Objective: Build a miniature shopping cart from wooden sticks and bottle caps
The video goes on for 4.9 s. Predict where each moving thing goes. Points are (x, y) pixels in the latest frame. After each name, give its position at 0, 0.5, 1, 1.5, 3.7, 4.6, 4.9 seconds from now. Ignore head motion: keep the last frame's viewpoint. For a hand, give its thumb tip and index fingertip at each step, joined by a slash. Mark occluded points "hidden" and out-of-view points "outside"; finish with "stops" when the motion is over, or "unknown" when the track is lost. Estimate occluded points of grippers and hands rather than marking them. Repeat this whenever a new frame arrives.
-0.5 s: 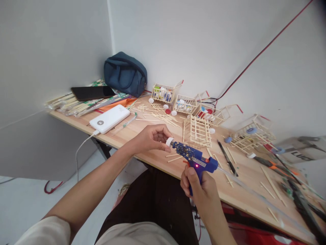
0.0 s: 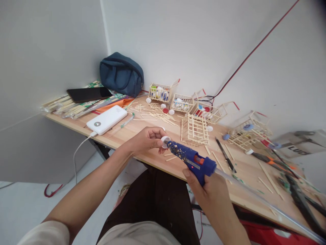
blue hot glue gun: (194, 160) (192, 156) (194, 155) (195, 154) (188, 159) (194, 156) (212, 155)
white bottle cap: (165, 142) (165, 140) (169, 137) (170, 137) (163, 144) (164, 142) (158, 137)
left hand: (165, 145)/(167, 143) (167, 150)/(167, 136) (170, 141)/(171, 134) (172, 143)/(173, 132) (166, 146)/(168, 142) (166, 150)/(168, 140) (159, 144)/(159, 132)
right hand: (184, 168)/(187, 175) (184, 163)/(185, 183) (188, 162)/(184, 176) (192, 161)/(186, 171) (180, 166)/(184, 180) (191, 164)/(189, 175) (209, 163)/(201, 172)

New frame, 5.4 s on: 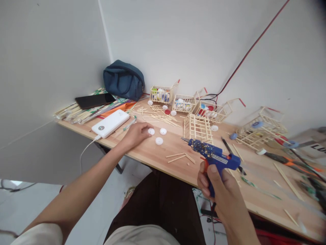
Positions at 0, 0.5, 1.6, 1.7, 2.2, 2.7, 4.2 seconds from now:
blue hot glue gun: (213, 156) (237, 157) (244, 160) (244, 161) (246, 163) (245, 160) (221, 170)
white bottle cap: hidden hidden hidden hidden hidden (192, 91) (169, 140)
left hand: (153, 135)/(153, 130) (170, 101)/(173, 101) (192, 105)/(189, 100) (192, 103)/(189, 99) (192, 95)/(191, 94) (189, 91)/(193, 89) (167, 142)/(176, 137)
right hand: (209, 162)/(202, 171) (231, 163)/(220, 169) (240, 163)/(227, 175) (239, 163)/(226, 176) (240, 165)/(227, 175) (240, 164)/(225, 172) (210, 177)/(203, 190)

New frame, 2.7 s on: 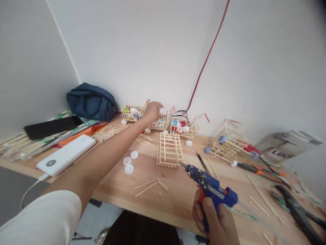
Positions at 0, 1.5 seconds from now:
blue hot glue gun: (211, 187) (175, 216)
white bottle cap: (162, 110) (119, 179)
left hand: (158, 111)/(163, 108) (111, 186)/(133, 171)
right hand: (204, 194)/(194, 203) (159, 232)/(161, 244)

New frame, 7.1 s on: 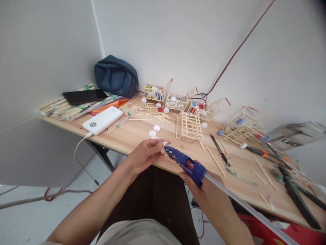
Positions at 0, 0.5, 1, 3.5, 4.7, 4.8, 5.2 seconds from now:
blue hot glue gun: (187, 165) (190, 162) hidden (195, 162) (187, 164) (186, 162) (209, 164)
white bottle cap: (165, 147) (166, 145) (166, 147) (159, 139) (162, 145) (162, 146) (156, 135)
left hand: (165, 144)/(169, 143) (167, 146)/(169, 140) (165, 144)/(170, 144) (161, 138)/(165, 135) (164, 149)/(165, 140) (165, 153)/(166, 142) (158, 138)/(160, 131)
right hand: (182, 171)/(182, 170) (180, 169)/(179, 187) unknown

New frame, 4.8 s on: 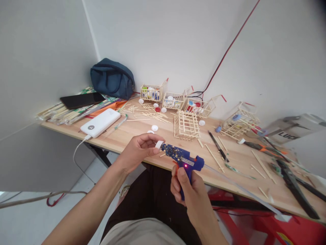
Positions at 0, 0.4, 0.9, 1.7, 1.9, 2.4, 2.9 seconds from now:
blue hot glue gun: (183, 159) (205, 160) (270, 158) (302, 164) (296, 163) (275, 161) (273, 156)
white bottle cap: (159, 145) (153, 135) (140, 123) (130, 121) (129, 121) (128, 122) (127, 123)
left hand: (161, 151)/(162, 141) (155, 138)/(156, 130) (141, 121)/(141, 118) (133, 121)/(134, 119) (131, 122)/(131, 117) (128, 120)/(129, 116) (130, 121)/(128, 118)
right hand: (179, 166)/(173, 175) (200, 169)/(191, 175) (251, 167)/(249, 171) (289, 167)/(278, 167) (284, 167)/(272, 167) (267, 167)/(267, 164) (267, 162)/(266, 164)

